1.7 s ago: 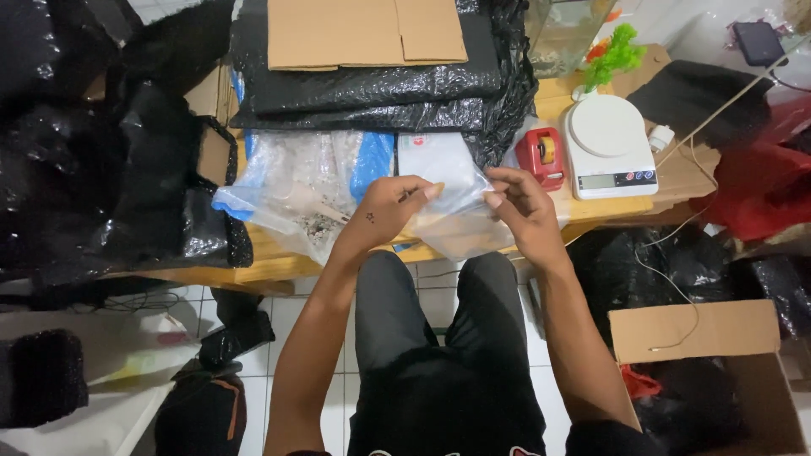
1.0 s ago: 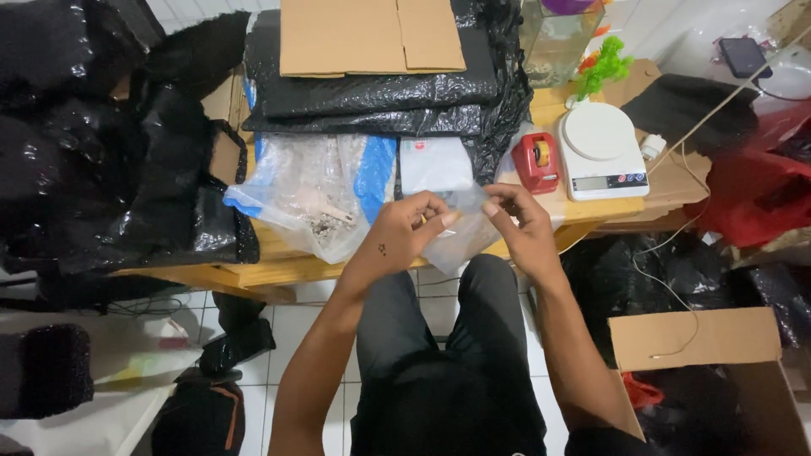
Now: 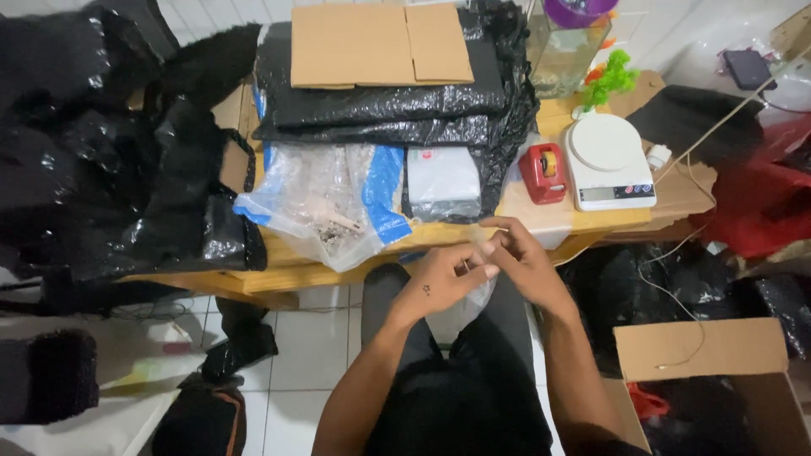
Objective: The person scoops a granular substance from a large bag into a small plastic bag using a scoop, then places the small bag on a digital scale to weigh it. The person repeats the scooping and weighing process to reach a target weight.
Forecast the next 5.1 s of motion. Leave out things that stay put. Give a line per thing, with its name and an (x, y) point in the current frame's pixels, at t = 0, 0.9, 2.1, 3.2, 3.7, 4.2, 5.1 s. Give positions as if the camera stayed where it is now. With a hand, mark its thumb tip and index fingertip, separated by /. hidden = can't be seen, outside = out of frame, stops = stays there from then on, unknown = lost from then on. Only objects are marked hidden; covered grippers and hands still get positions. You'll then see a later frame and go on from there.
small clear plastic bag: (479, 272) (471, 283) (441, 217) (468, 222) (446, 217) (270, 135) (266, 152)
left hand: (492, 268)/(486, 278) (459, 270)/(440, 300) (468, 240)/(464, 237) (497, 261)/(489, 221) (420, 221)/(422, 200) (241, 188)/(230, 181) (296, 190)/(294, 203)
right hand: (488, 249)/(484, 222) (488, 256)/(476, 229) (471, 243)/(478, 202) (488, 225)/(486, 207) (470, 241)/(475, 198) (360, 239)/(352, 229) (360, 222)/(353, 211)

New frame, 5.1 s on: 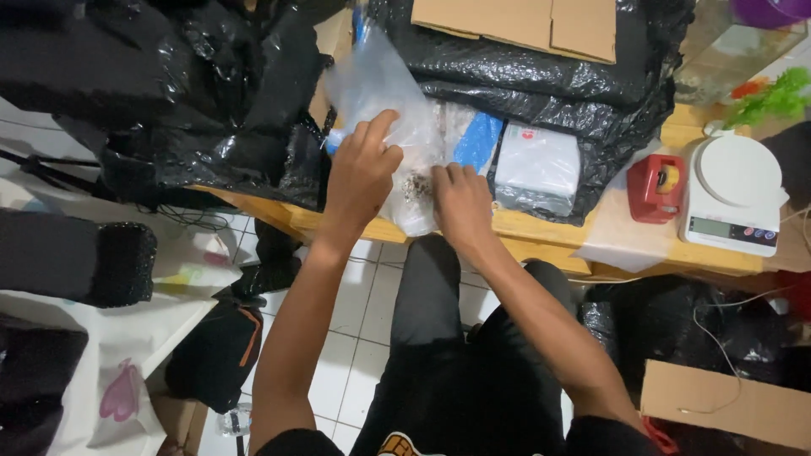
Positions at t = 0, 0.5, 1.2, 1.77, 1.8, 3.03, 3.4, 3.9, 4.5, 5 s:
beige plastic scoop: (409, 173) (407, 178) (412, 184) (435, 142) (436, 143) hidden hidden (417, 169) (421, 169) (439, 191)
left hand: (394, 141)/(388, 155) (391, 176)/(387, 119) (372, 171)/(386, 115) (380, 170)/(405, 125) (380, 170)/(406, 125) (399, 165)/(419, 125) (389, 170)/(417, 127) (369, 166)/(386, 118) (375, 175)/(389, 120) (408, 186)/(402, 121)
right hand: (440, 189)/(435, 176) (442, 222)/(420, 200) (443, 222)/(438, 199) (450, 179)/(452, 182) (450, 179)/(452, 182) (417, 198)/(417, 184) (417, 183)/(417, 185) (442, 182)/(438, 186) (442, 190)/(446, 191) (469, 198)/(470, 206)

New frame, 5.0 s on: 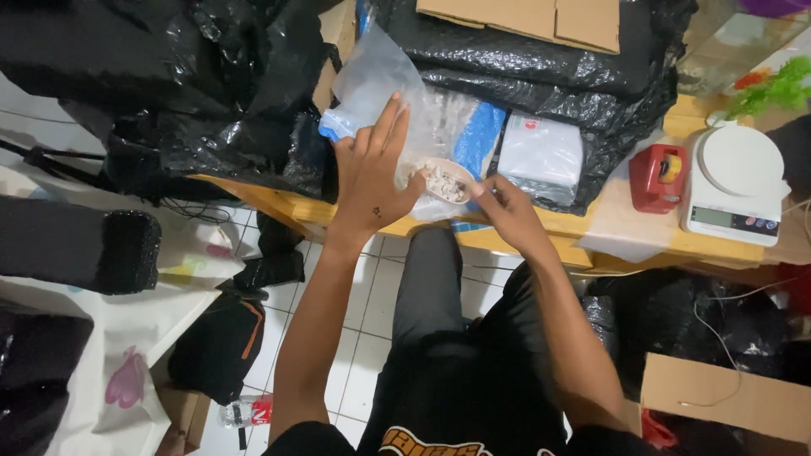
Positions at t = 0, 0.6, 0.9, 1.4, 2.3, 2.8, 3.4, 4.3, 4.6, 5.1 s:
small clear plastic bag: (378, 81) (401, 79) (421, 85) (422, 79) (391, 89) (393, 88) (396, 89) (434, 71) (449, 75) (429, 102)
beige plastic scoop: (445, 179) (456, 187) (465, 191) (466, 185) (453, 176) (463, 169) (490, 167) (507, 132) (480, 107) (441, 50)
left hand: (415, 173)/(409, 107) (434, 182)/(444, 135) (458, 176)/(482, 139) (457, 156)/(475, 131) (428, 176)/(427, 131) (438, 190)/(433, 123) (425, 145)/(432, 115) (476, 155)/(500, 114) (496, 159)/(520, 109) (401, 78)/(414, 33)
right hand: (474, 185)/(475, 195) (496, 180)/(495, 207) (493, 183)/(493, 210) (493, 182)/(488, 202) (493, 175)/(489, 195) (504, 176)/(499, 196) (535, 174)/(527, 189) (541, 145)/(538, 155) (519, 130)/(519, 126) (510, 79)/(489, 80)

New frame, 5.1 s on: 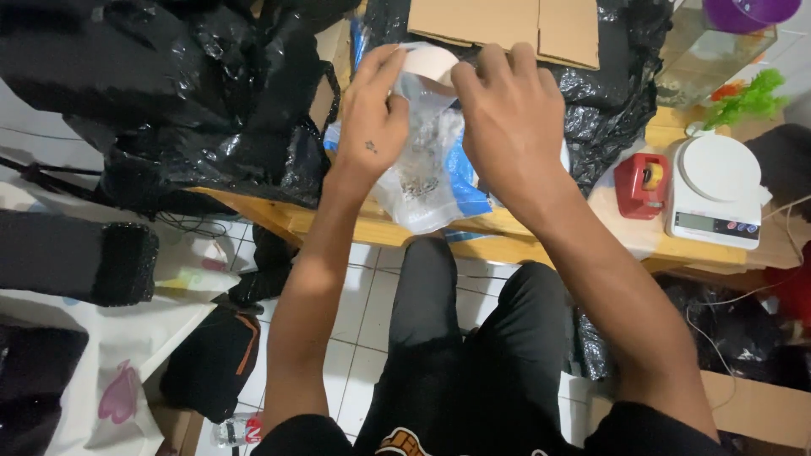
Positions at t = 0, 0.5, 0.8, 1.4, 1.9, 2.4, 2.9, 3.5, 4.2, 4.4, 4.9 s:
small clear plastic bag: (421, 114) (414, 122) (410, 127) (411, 130) (385, 119) (383, 110) (396, 106) (389, 105) (383, 127) (387, 127) (397, 125)
beige plastic scoop: (431, 66) (459, 176) (425, 184) (418, 178) (412, 178) (423, 140) hidden hidden (396, 169) stops
left hand: (394, 92)/(405, 51) (431, 157)/(405, 82) (394, 171)/(395, 105) (384, 181)/(387, 116) (363, 169)/(352, 101) (366, 172)/(347, 96) (378, 155)/(369, 88) (369, 159)/(363, 88) (391, 175)/(343, 128) (378, 180)/(350, 130) (387, 164)/(365, 98)
right hand: (496, 92)/(475, 93) (498, 189)/(491, 172) (456, 213)/(456, 191) (453, 199)/(442, 192) (447, 205)/(437, 196) (442, 183)/(434, 163) (432, 152)/(431, 151) (427, 164)/(424, 170) (409, 177)/(405, 171) (424, 186)/(415, 173) (424, 179)/(418, 177)

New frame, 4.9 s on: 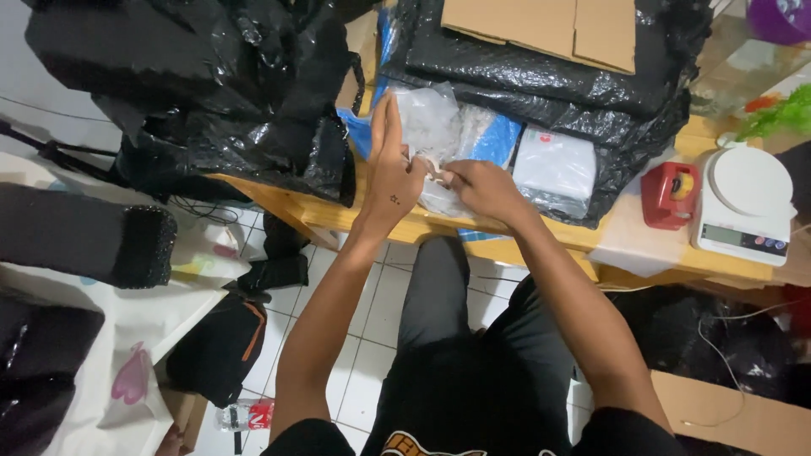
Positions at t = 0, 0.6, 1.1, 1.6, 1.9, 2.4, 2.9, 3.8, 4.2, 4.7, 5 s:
small clear plastic bag: (426, 119) (426, 119) (430, 120) (434, 122) (437, 123) (445, 121) (440, 127) (442, 126) (426, 116) stops
beige plastic scoop: (424, 165) (431, 166) (444, 173) (467, 170) (473, 174) (483, 163) (465, 118) (448, 73) (475, 159) (456, 166) (459, 170)
left hand: (412, 159)/(395, 91) (410, 161)/(395, 97) (413, 166)/(400, 98) (416, 164)/(409, 95) (435, 157)/(419, 92) (430, 130)/(439, 93) (445, 143)/(459, 93) (420, 90)/(415, 36) (437, 147)/(407, 71) (408, 154)/(400, 84) (414, 149)/(402, 78)
right hand: (447, 176)/(440, 173) (462, 177)/(456, 190) (469, 195)/(468, 184) (493, 191)/(490, 187) (499, 193)/(496, 189) (517, 186)/(513, 180) (489, 138)/(497, 135) (503, 102)/(492, 98) (514, 177)/(510, 160) (503, 188)/(490, 181) (506, 191)/(495, 184)

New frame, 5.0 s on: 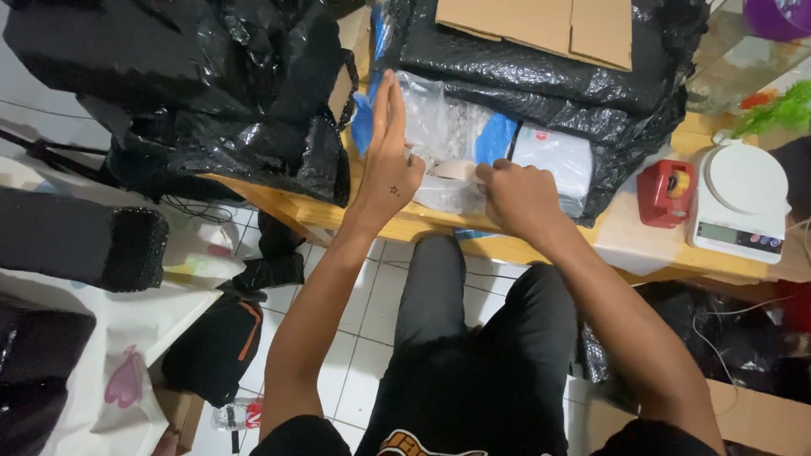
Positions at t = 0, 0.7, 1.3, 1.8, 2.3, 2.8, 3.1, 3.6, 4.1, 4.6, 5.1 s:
beige plastic scoop: (455, 171) (441, 172) (439, 163) (433, 171) (436, 171) (420, 173) (422, 156) (419, 160) (416, 165) (413, 169) (416, 177)
left hand: (409, 151)/(397, 80) (423, 149)/(411, 81) (422, 153)/(414, 87) (425, 161)/(413, 90) (415, 164)/(404, 89) (400, 177)/(385, 102) (401, 178)/(384, 105) (414, 167)/(402, 99) (409, 165)/(394, 94) (405, 162)/(386, 91) (400, 172)/(383, 99)
right hand: (502, 193)/(491, 185) (460, 186)/(457, 190) (464, 167)/(462, 167) (444, 178)/(460, 191) (465, 175)/(467, 176) (453, 182)/(456, 182) (449, 172)/(450, 170) (461, 150)/(460, 146) (451, 162)/(451, 157) (438, 173)/(438, 175) (435, 174)/(437, 193)

